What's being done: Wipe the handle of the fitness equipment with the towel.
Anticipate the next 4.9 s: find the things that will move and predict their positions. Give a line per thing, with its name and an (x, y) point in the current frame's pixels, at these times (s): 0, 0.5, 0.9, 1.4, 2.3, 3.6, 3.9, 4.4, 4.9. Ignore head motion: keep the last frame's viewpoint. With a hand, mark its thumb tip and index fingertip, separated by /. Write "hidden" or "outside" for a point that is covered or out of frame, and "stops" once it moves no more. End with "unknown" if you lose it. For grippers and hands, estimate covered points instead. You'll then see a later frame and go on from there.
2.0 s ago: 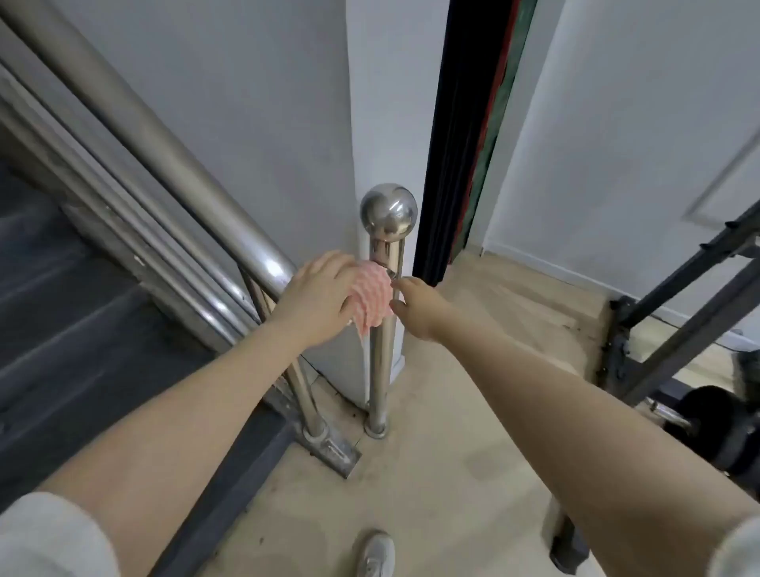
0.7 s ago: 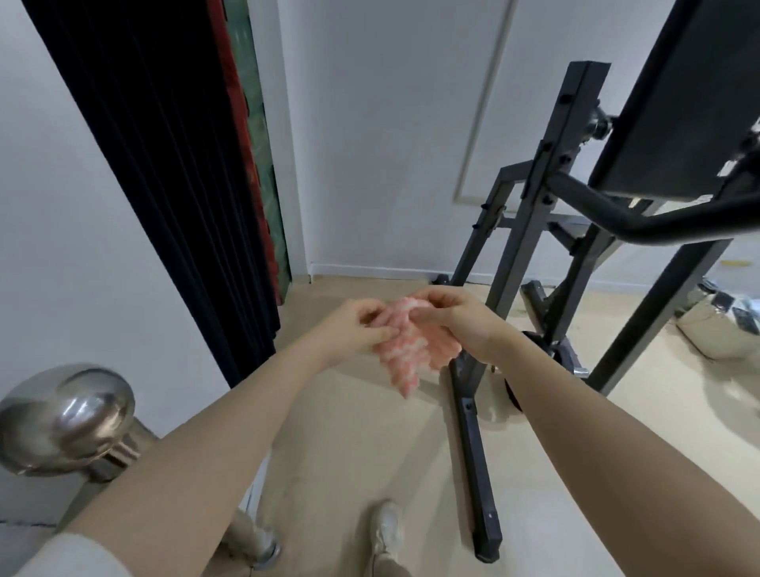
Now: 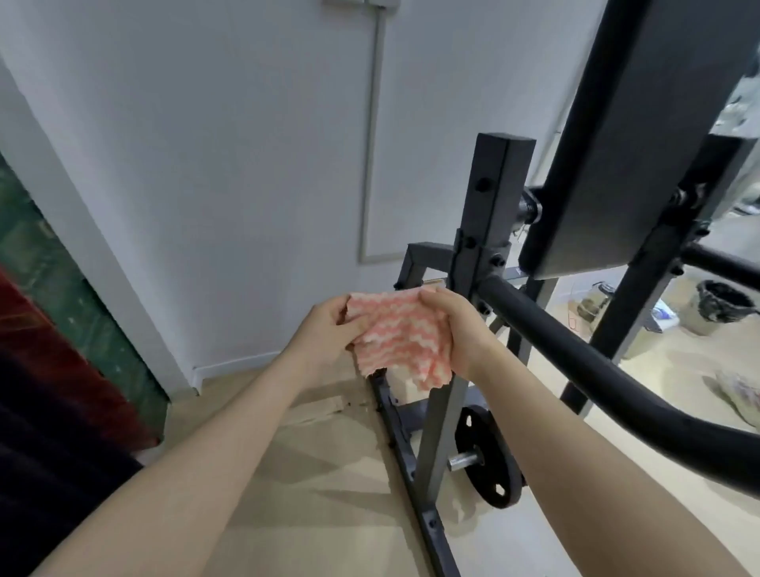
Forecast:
pink and white striped towel: (401, 334) (477, 287) (479, 447) outside outside hidden hidden hidden hidden
left hand: (375, 318)/(377, 312) (456, 269)/(464, 265) (442, 392)/(458, 397) unknown
right hand: (414, 296)/(408, 302) (493, 251)/(487, 256) (504, 395)/(502, 413) unknown

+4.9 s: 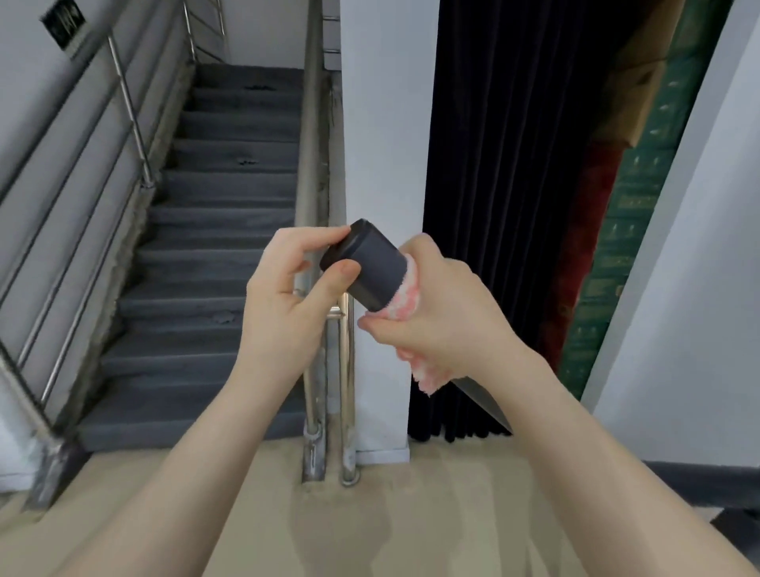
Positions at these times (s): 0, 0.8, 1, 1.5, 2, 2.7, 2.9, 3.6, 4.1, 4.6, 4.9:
pink and white striped towel: (406, 300) (441, 333) (520, 414) (544, 422) (532, 424) (608, 482) (674, 482) (703, 489) (749, 490) (650, 476) (685, 492)
left hand: (348, 257)/(353, 222) (399, 370)/(418, 358) (443, 394)/(441, 371) (479, 389)/(489, 347) (513, 395)/(505, 364) (556, 443)/(565, 421) (597, 468)/(597, 438) (633, 483)/(634, 439) (619, 512)/(625, 469) (590, 466)/(595, 445) (543, 466)/(559, 440)
right hand: (355, 315)/(391, 269) (392, 340)/(434, 288) (471, 416)/(506, 372) (502, 437)/(519, 396) (489, 453)/(502, 387) (582, 505)/(587, 457) (648, 493)/(655, 470) (683, 470)/(664, 478) (725, 476)/(712, 482) (616, 462)/(604, 476) (657, 483)/(645, 466)

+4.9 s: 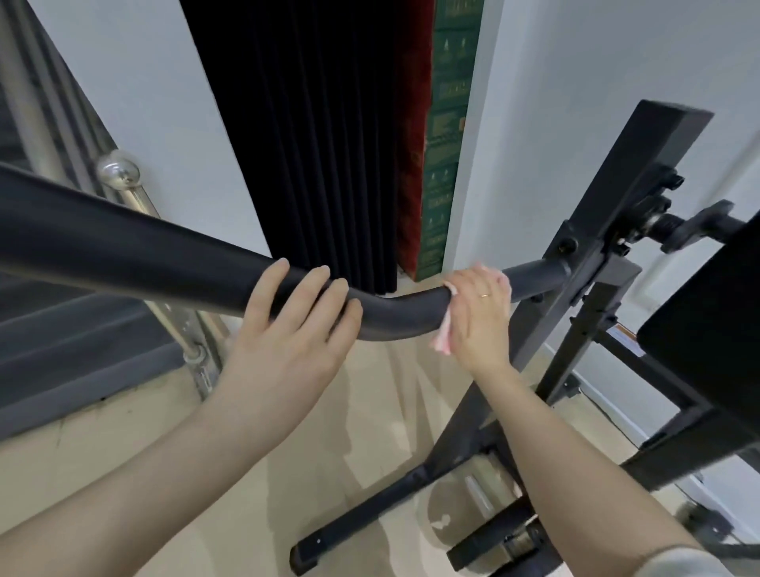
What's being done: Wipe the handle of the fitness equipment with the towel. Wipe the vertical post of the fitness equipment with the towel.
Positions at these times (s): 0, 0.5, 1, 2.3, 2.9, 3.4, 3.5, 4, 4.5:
pink and white striped towel: (473, 302) (524, 289) (486, 296) outside (138, 234) (112, 288) (122, 248) (332, 253) (426, 285)
left hand: (313, 332)/(323, 299) (409, 323)/(423, 297) (375, 316)/(387, 301) unknown
right hand: (449, 303)/(444, 290) (494, 277)/(495, 258) (476, 285)/(462, 295) unknown

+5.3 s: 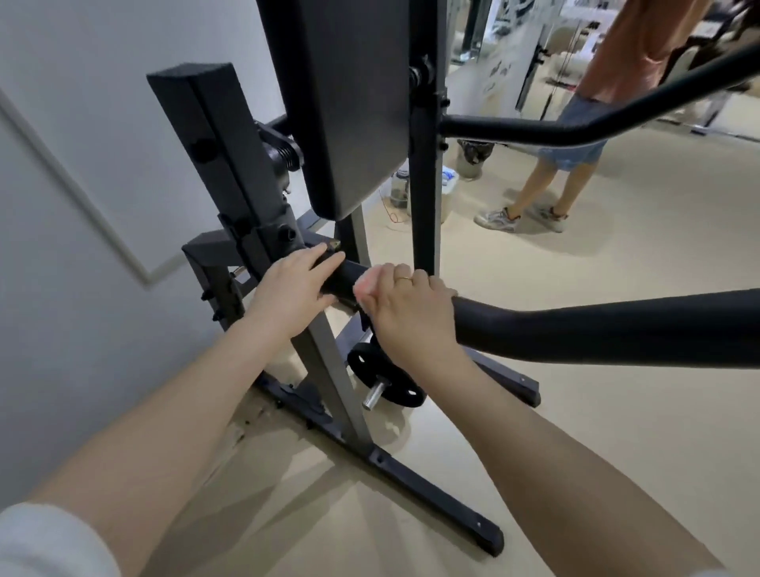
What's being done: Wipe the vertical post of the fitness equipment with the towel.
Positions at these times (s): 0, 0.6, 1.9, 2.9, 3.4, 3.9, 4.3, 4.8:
pink and white striped towel: (372, 284) (307, 275) (268, 205) (260, 162) (279, 178) (332, 262) (333, 262) (310, 254)
left hand: (336, 292)/(340, 244) (292, 280)/(314, 246) (216, 226)/(230, 182) (202, 193)/(194, 111) (218, 226)/(213, 150) (246, 272)/(249, 203) (242, 276)/(247, 211) (249, 281)/(250, 213)
right hand: (374, 291)/(394, 266) (306, 264)/(329, 245) (246, 202)/(264, 198) (236, 209)/(247, 146) (269, 234)/(254, 172) (282, 270)/(311, 244) (300, 280)/(294, 240) (316, 280)/(301, 249)

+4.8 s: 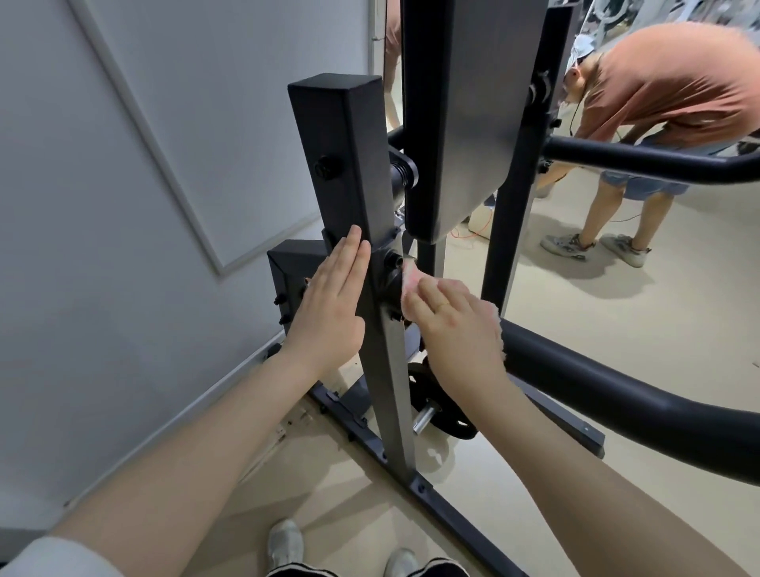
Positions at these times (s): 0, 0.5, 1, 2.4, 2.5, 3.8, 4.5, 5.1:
pink and white striped towel: (417, 285) (341, 197) (367, 161) (359, 143) (373, 152) (327, 266) (313, 291) (349, 231)
left hand: (347, 307)/(363, 236) (325, 251)/(318, 169) (283, 234)/(281, 155) (308, 216)/(324, 150) (318, 218)/(333, 154) (287, 280)/(299, 213) (310, 274)/(315, 262) (271, 299)/(283, 276)
right hand: (420, 316)/(406, 279) (338, 170)/(365, 126) (317, 196)/(310, 188) (359, 137)/(422, 90) (361, 147)/(406, 114) (317, 247)/(312, 230) (330, 246)/(324, 238) (349, 269)/(333, 235)

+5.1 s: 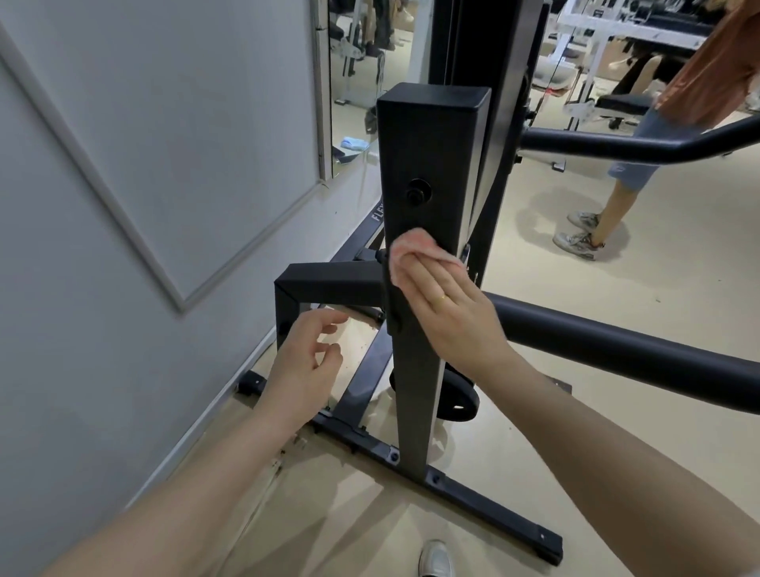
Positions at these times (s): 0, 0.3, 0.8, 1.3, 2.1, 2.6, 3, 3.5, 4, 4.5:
pink and white striped towel: (417, 253) (470, 279) (586, 309) (583, 322) (483, 373) (413, 311) (410, 323) (405, 325) (411, 309) (409, 243)
left hand: (335, 343)/(347, 315) (368, 344)/(390, 311) (435, 357)/(455, 298) (408, 350)/(408, 288) (415, 370)/(431, 303) (360, 369)/(377, 302) (379, 331)/(397, 272) (374, 303)/(393, 274) (367, 300)/(386, 263) (353, 286)/(352, 209)
right hand: (423, 294)/(399, 260) (479, 320)/(474, 286) (570, 331)/(586, 315) (575, 348)/(568, 316) (479, 370)/(471, 352) (420, 344)/(399, 313) (435, 359)/(411, 331) (420, 373)/(399, 342) (422, 341)/(411, 313) (417, 282)/(399, 249)

